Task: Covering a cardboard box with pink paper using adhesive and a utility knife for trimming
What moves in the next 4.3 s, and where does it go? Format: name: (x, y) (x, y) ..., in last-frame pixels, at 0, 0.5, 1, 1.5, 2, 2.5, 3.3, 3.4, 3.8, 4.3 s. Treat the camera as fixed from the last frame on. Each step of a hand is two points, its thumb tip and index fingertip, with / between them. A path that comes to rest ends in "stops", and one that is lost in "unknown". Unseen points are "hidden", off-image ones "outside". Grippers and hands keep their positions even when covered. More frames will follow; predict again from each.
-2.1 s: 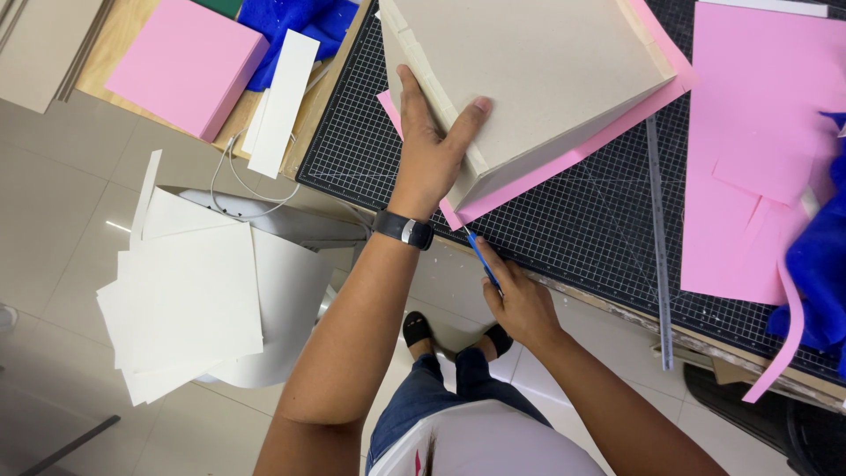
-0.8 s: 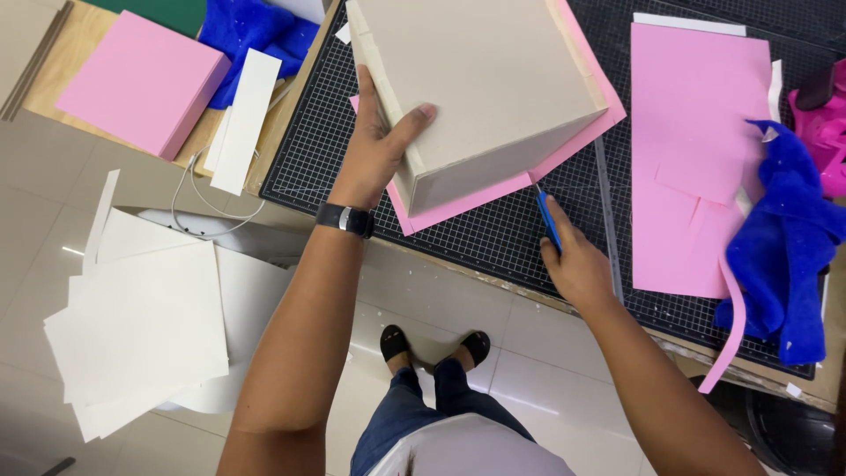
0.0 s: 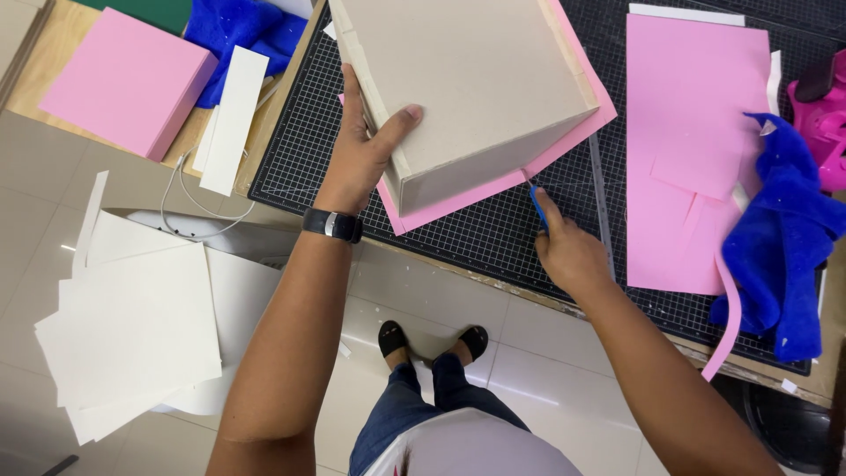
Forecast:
cardboard box with pink paper: (465, 93) (483, 101) (487, 92) (484, 90) (480, 95) (481, 96) (476, 114) (480, 104) (470, 110) (467, 101)
blue utility knife: (539, 208) (550, 237) (545, 238) (543, 235) (544, 244) (557, 265) (636, 215) (635, 180) (565, 219) (589, 247)
left hand: (414, 109)/(342, 60) (419, 108)/(343, 67) (537, 171)/(547, 91) (531, 161)/(549, 101) (530, 161)/(547, 99) (530, 164)/(549, 103) (328, 101)/(321, 69) (347, 105)/(334, 82) (394, 63)/(395, 38) (535, 156)/(570, 83)
right hand: (542, 235)/(539, 189) (553, 263)/(548, 214) (542, 269)/(547, 222) (541, 262)/(547, 219) (543, 269)/(548, 224) (552, 288)/(563, 243) (609, 213)/(630, 201) (606, 186)/(627, 175) (544, 229)/(550, 208) (564, 245)/(584, 242)

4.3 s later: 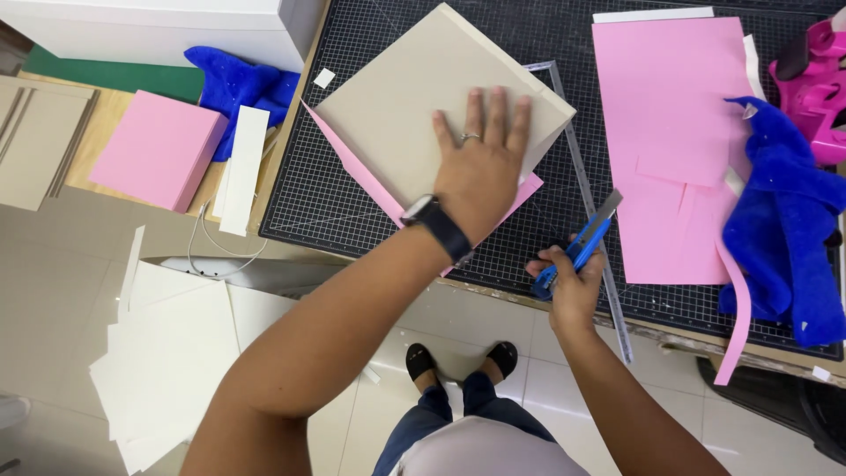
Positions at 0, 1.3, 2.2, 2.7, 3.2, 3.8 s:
cardboard box with pink paper: (434, 126) (441, 141) (446, 141) (443, 148) (434, 144) (435, 145)
blue utility knife: (579, 247) (529, 265) (528, 240) (531, 248) (608, 302) (689, 345)
left hand: (504, 167)/(525, 98) (491, 232)/(504, 215) (485, 212)/(505, 195) (486, 218)/(504, 200) (490, 224)/(516, 215) (507, 263)/(518, 241)
right hand: (554, 247)/(574, 242) (531, 282)/(531, 243) (535, 270)/(530, 231) (538, 276)/(529, 235) (597, 314)/(608, 291) (689, 347)/(677, 349)

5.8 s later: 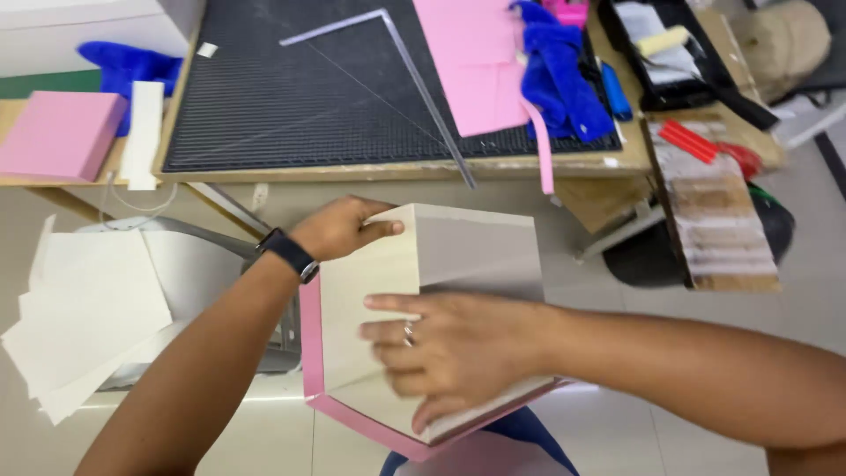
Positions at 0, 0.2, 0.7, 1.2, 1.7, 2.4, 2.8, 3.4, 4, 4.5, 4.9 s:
cardboard box with pink paper: (426, 324) (467, 348) (639, 415) (714, 347) (733, 269) (743, 240) (736, 241) (724, 252) (724, 251) (736, 242) (734, 243)
thin brown paintbrush: hidden (777, 75) (777, 75) (777, 75) (777, 75) (777, 75) (777, 75) (790, 61) (763, 28) (722, 35) (772, 58)
left hand: (401, 226)/(400, 215) (459, 248)/(454, 247) (531, 265)/(539, 226) (609, 330)/(613, 306) (706, 285)/(679, 262) (708, 312)/(689, 293) (680, 208)/(654, 203) (660, 239)/(650, 229) (686, 311)/(667, 282) (682, 268)/(661, 236) (677, 249)/(661, 242)
right hand: (414, 432)/(409, 375) (456, 456)/(480, 392) (591, 347)/(621, 353) (692, 266)/(706, 284) (692, 206)/(714, 222) (692, 184)/(712, 185) (697, 181)/(714, 181) (720, 128)/(728, 131) (724, 30)/(729, 45) (715, 17)/(713, 38) (814, 35)/(801, 71)

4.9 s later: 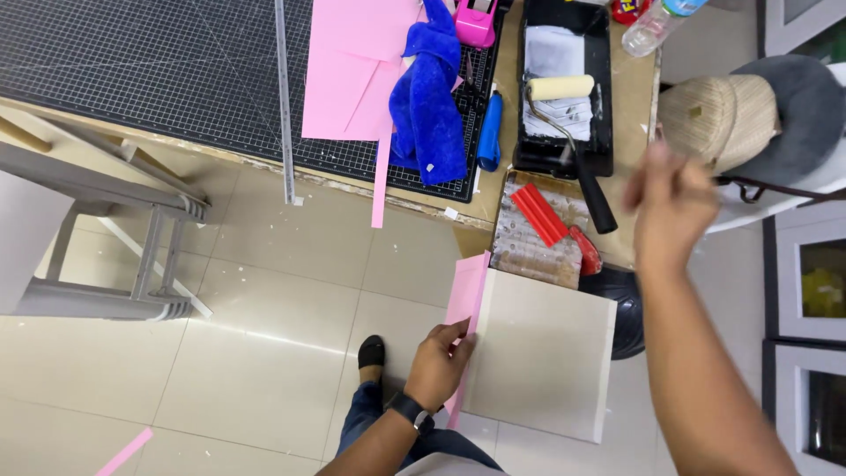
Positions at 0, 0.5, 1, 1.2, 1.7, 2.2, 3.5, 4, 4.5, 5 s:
thin brown paintbrush: (621, 161) (531, 318) (517, 347) (503, 433) (558, 449) (634, 108) (512, 430) (500, 458) outside (503, 467)
right hand: (651, 154)/(631, 190) (511, 291)/(521, 314) (498, 320)/(508, 350) (487, 397)/(497, 433) (539, 407)/(530, 429) (622, 82)/(618, 109) (489, 385)/(496, 417) (482, 412)/(489, 447) (477, 446)/outside (482, 434)/(484, 462)

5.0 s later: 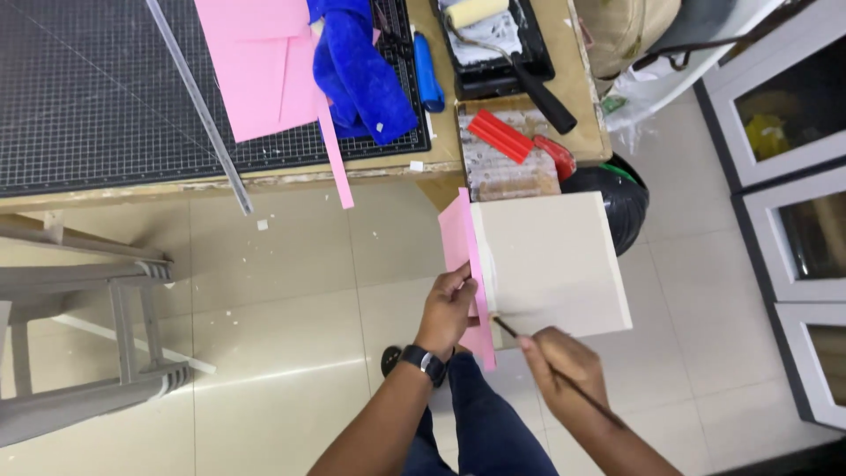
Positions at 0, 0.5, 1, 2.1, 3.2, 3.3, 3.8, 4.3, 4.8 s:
thin brown paintbrush: (556, 372) (559, 334) (565, 391) (535, 224) (560, 347) (570, 360) (594, 46) (555, 53) (555, 53)
right hand: (526, 349)/(538, 374) (512, 294)/(528, 328) (519, 351)/(539, 379) (493, 196)/(507, 225) (518, 310)/(542, 333) (529, 338)/(547, 362) (594, 15)/(594, 41) (552, 140)/(554, 142) (506, 155)/(510, 126)

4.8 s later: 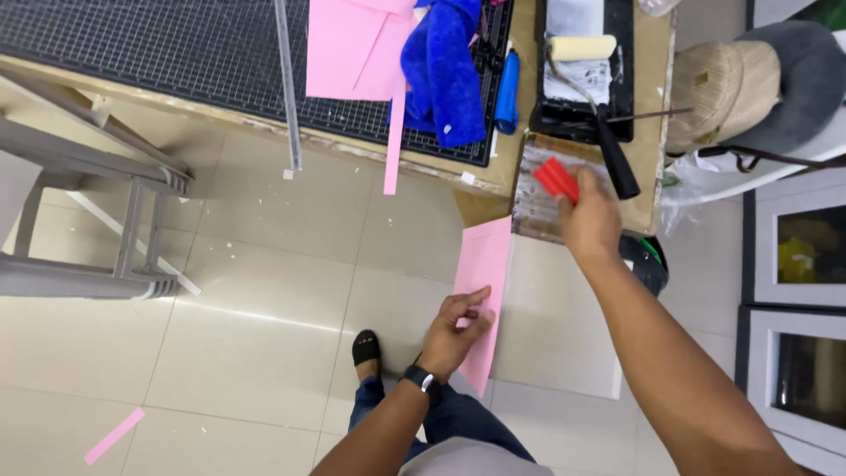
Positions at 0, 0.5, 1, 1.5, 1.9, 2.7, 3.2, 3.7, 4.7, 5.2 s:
red plastic squeegee: (560, 184) (485, 316) (481, 385) (580, 308) (535, 286) (510, 246) (499, 313) (486, 349) (517, 229) (514, 229)
left hand: (489, 313)/(485, 290) (465, 319)/(479, 299) (468, 317)/(481, 296) (500, 306)/(486, 286) (502, 305)/(487, 286) (500, 304)/(484, 286) (474, 331)/(487, 295) (463, 333)/(490, 295) stops
right hand: (557, 196)/(571, 170) (497, 315)/(500, 316) (491, 382)/(491, 374) (573, 307)/(585, 281) (531, 295)/(539, 272) (516, 254)/(514, 240) (515, 314)/(511, 307) (503, 363)/(494, 352) (523, 249)/(526, 243) (521, 247)/(523, 239)

